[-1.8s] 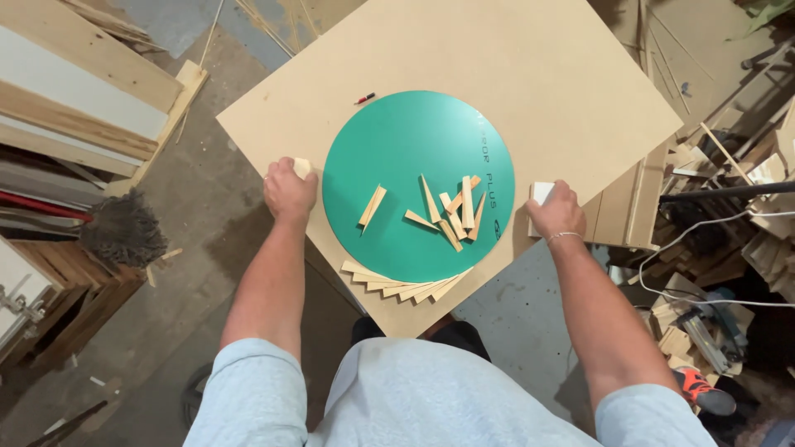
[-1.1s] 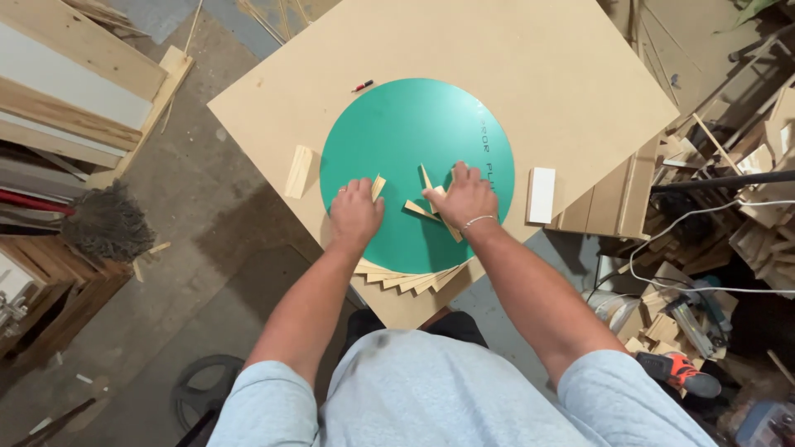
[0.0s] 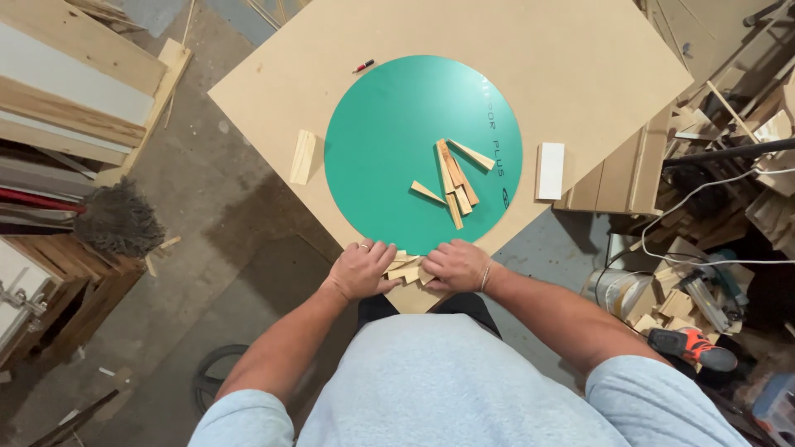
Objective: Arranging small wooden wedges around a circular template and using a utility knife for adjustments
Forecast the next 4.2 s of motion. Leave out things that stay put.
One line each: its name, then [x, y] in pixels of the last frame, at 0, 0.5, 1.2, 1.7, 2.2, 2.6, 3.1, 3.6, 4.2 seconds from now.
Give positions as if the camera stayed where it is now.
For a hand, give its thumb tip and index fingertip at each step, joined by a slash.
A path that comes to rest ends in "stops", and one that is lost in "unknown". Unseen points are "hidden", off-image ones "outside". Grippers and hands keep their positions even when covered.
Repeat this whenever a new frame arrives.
white-faced wooden block: [550, 170] [550, 170] [550, 170] [550, 170] [550, 170] [550, 170] [556, 165] [449, 198] [324, 213]
pale wooden wedge block: [303, 156] [303, 156] [303, 156] [303, 156] [303, 156] [303, 152] [276, 90] stops
short red and black pencil: [364, 66] [364, 66] [364, 66] [364, 66] [364, 66] [364, 66] [364, 66] [336, 99] [327, 121]
fanned row of wooden wedges: [409, 269] [429, 231] [554, 93] [559, 76] stops
loose bunch of wooden wedges: [455, 180] [455, 180] [455, 180] [442, 167] [486, 95] [526, 82] [533, 83] stops
small stacked pair of wooden wedges: [397, 256] [411, 214] [554, 74] [541, 41] stops
left hand: [402, 281]/[393, 248] [423, 239]/[407, 207] [539, 97]/[550, 58] [404, 192]/[391, 176] [390, 224]/[374, 206] [331, 185]/[319, 171] [339, 81]/[333, 75] [326, 103]/[324, 94] [326, 232]/[328, 230]
right hand: [426, 289]/[427, 264] [447, 248]/[454, 226] [566, 112]/[580, 100] [449, 211]/[449, 167] [477, 134]/[473, 113] [524, 118]/[525, 101] [536, 180]/[571, 156] [443, 209]/[437, 192] [330, 216]/[316, 207]

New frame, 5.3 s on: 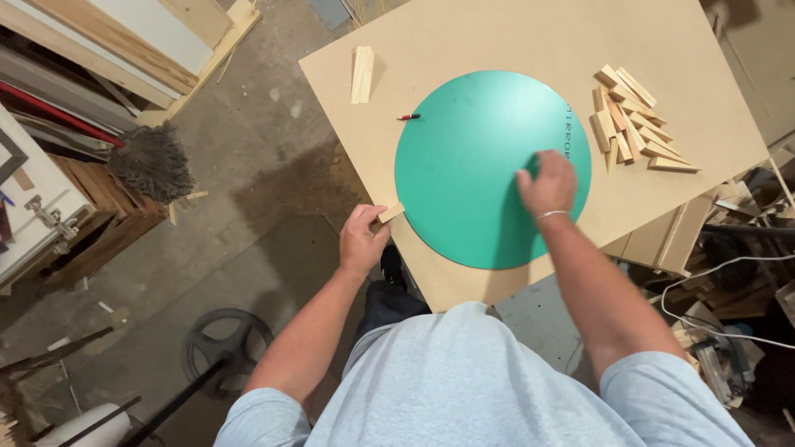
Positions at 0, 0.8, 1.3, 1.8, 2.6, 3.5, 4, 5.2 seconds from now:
white-faced wooden block: [390, 214] [388, 213] [389, 212] [389, 213] [391, 213] [546, 282] [550, 273] [544, 272]
short red and black pencil: [409, 117] [409, 117] [409, 117] [409, 117] [401, 114] [578, 287] hidden hidden
left hand: [388, 226]/[386, 210] [386, 226]/[385, 210] [389, 226]/[387, 212] [387, 226]/[385, 211] [386, 225]/[384, 210] [531, 272]/[531, 271] [543, 268]/[548, 262] [536, 266]/[544, 260]
right hand: [518, 172]/[533, 155] [552, 146]/[572, 125] [550, 148]/[570, 125] [498, 136]/[514, 118] [405, 119]/[413, 115] [574, 291]/[575, 285] [549, 299]/[552, 284] [537, 296]/[542, 283]

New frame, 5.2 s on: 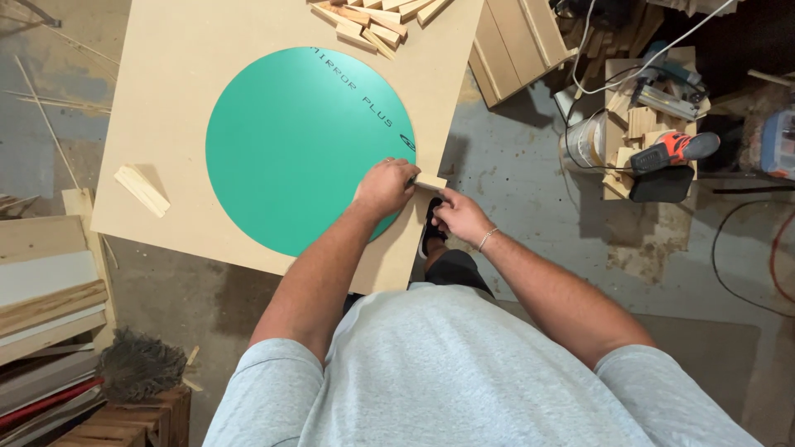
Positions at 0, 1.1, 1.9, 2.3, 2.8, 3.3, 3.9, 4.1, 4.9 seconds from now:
white-faced wooden block: [430, 183] [428, 184] [431, 182] [428, 182] [427, 183] [423, 185] [434, 166] [434, 163] [427, 162]
right hand: [434, 210]/[435, 193] [435, 209]/[431, 193] [436, 196]/[438, 179] [430, 191]/[432, 183] [439, 199]/[441, 184] [452, 190]/[443, 181] [440, 175]/[443, 169] [437, 171]/[441, 168] [455, 166]/[451, 157]

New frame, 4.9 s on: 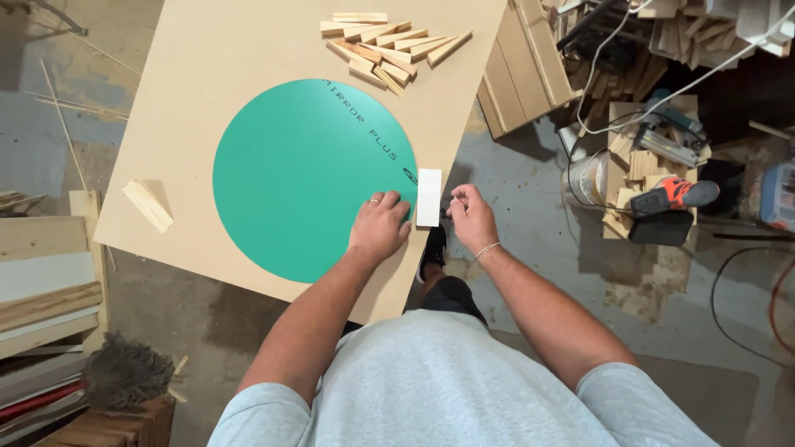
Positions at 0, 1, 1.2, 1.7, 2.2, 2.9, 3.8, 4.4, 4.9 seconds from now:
white-faced wooden block: [429, 197] [429, 197] [429, 197] [429, 197] [429, 186] [433, 195] [431, 188] [432, 179] [434, 174]
short red and black pencil: [451, 202] [450, 175] [453, 168] [449, 177] [449, 177] [449, 178] [449, 170] hidden hidden
left hand: [408, 226]/[405, 210] [409, 226]/[405, 208] [408, 226]/[405, 208] [409, 227]/[407, 203] [416, 217]/[413, 218] [420, 232]/[421, 200] [423, 229]/[424, 202] [393, 231]/[388, 197] [346, 234]/[320, 200]
right hand: [457, 202]/[453, 194] [450, 174]/[450, 171] [454, 174]/[453, 171] [452, 169]/[448, 166] [416, 202]/[414, 203] [448, 170]/[447, 167] [445, 169]/[447, 167] [416, 181]/[443, 169] [421, 175]/[444, 165]

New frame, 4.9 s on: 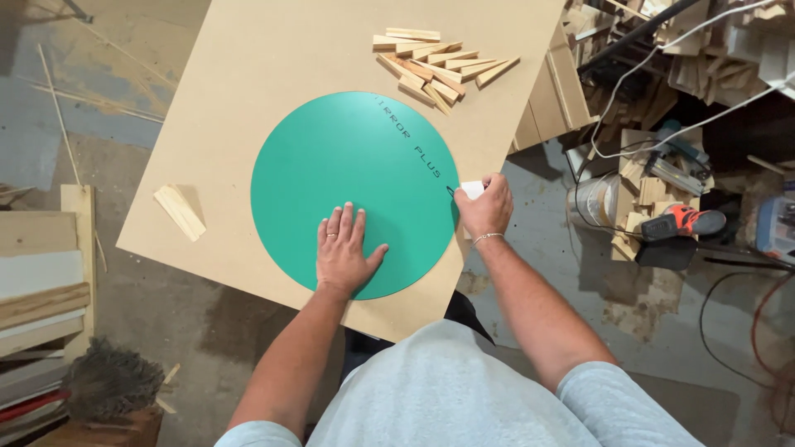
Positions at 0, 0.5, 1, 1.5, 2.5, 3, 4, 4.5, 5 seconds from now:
white-faced wooden block: [472, 192] [468, 167] [453, 134] [431, 108] [364, 78] [323, 76] [252, 123] [238, 161] [243, 234]
loose bunch of wooden wedges: [424, 82] [424, 82] [424, 82] [406, 66] [323, 32] [292, 21] [276, 22] stops
left hand: [386, 250]/[361, 214] [385, 250]/[361, 213] [386, 247]/[362, 211] [386, 245]/[362, 208] [397, 244]/[360, 208] [400, 241]/[364, 206] [413, 222]/[365, 199] [384, 208]/[367, 193] [384, 207]/[365, 191]
right hand: [461, 193]/[485, 184] [457, 170]/[478, 158] [444, 142]/[463, 123] [425, 118]/[439, 95] [361, 88]/[364, 62] [324, 88]/[319, 63] [265, 131]/[240, 116] [250, 162]/[223, 158] [258, 226]/[233, 241]

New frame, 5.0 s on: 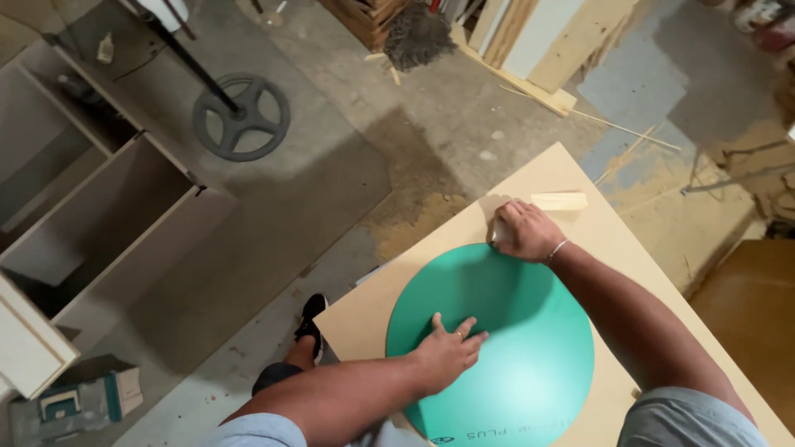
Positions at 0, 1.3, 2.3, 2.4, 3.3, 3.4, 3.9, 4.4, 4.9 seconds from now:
white-faced wooden block: [499, 231] [512, 350] outside outside [333, 427] [308, 389] [296, 374] [329, 333] [357, 263]
short red and black pencil: hidden hidden outside outside outside [323, 415] hidden hidden hidden
left hand: [456, 365]/[477, 354] [444, 366]/[480, 345] [395, 343]/[451, 340] [397, 342]/[453, 342] [411, 313]/[455, 333] [407, 310]/[453, 332] [422, 296]/[456, 333] [441, 268]/[459, 319] [454, 250]/[461, 309]
right hand: [500, 246]/[500, 221] [500, 361]/[521, 341] outside outside [349, 422]/[360, 441] [327, 392]/[336, 411] [313, 372]/[313, 393] [344, 334]/[332, 356] [371, 271]/[348, 284]

